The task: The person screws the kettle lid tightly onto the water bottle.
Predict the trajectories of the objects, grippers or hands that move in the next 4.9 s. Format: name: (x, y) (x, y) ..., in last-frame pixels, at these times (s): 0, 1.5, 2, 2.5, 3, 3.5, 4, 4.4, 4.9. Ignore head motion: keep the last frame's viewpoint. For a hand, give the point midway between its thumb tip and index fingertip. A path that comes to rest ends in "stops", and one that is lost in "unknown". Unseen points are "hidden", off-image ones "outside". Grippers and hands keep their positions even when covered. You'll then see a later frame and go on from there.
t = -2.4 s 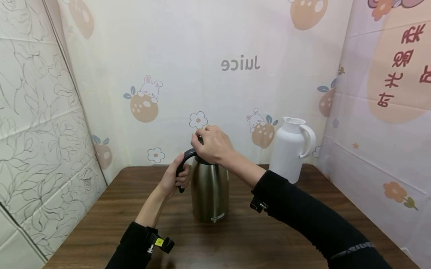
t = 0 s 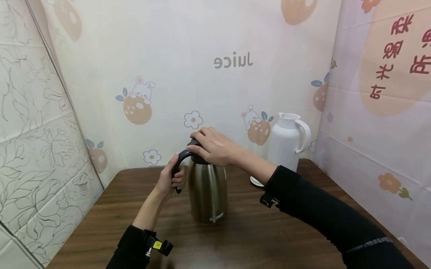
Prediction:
left hand: (181, 166) (182, 167) (183, 167) (182, 168) (184, 167) (187, 167) (186, 170) (192, 175) (196, 179)
right hand: (196, 143) (198, 145) (199, 143) (201, 145) (219, 157) (221, 169) stops

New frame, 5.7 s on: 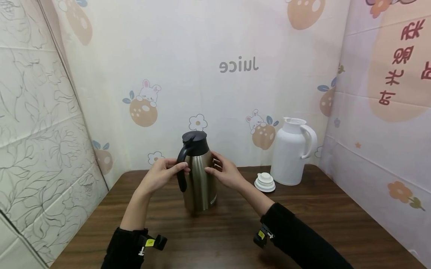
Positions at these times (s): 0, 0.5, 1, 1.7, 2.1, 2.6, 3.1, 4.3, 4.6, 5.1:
steel thermos kettle with black handle: (199, 180) (193, 172) (187, 165) (185, 160) stops
black kettle lid: (195, 136) (188, 131) (183, 127) (180, 124) stops
left hand: (193, 167) (187, 158) (182, 153) (178, 148) (178, 147) (177, 146) (174, 143) (215, 164) (216, 167) (219, 169)
right hand: (213, 159) (206, 153) (202, 148) (199, 144) (198, 145) (200, 147) (219, 157) (261, 166) (264, 171) (263, 179)

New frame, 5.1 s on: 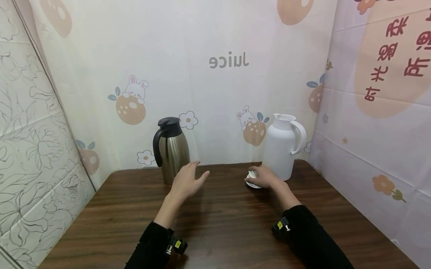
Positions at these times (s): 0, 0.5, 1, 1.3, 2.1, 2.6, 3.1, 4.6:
white jug lid: (253, 179) (255, 183) (257, 183) (256, 183) (255, 180) (252, 175) (252, 170) (259, 159)
right hand: (254, 175) (257, 180) (260, 173) (262, 178) (258, 177) (253, 169) (257, 161) (264, 152)

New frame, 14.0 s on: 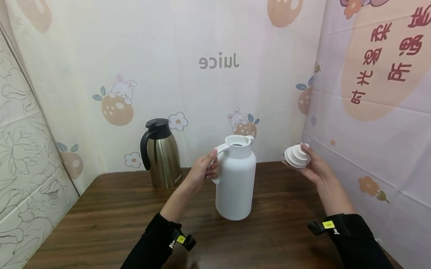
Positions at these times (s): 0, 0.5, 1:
white jug lid: (297, 156) (298, 151) (304, 150)
right hand: (307, 146) (312, 143) (314, 139)

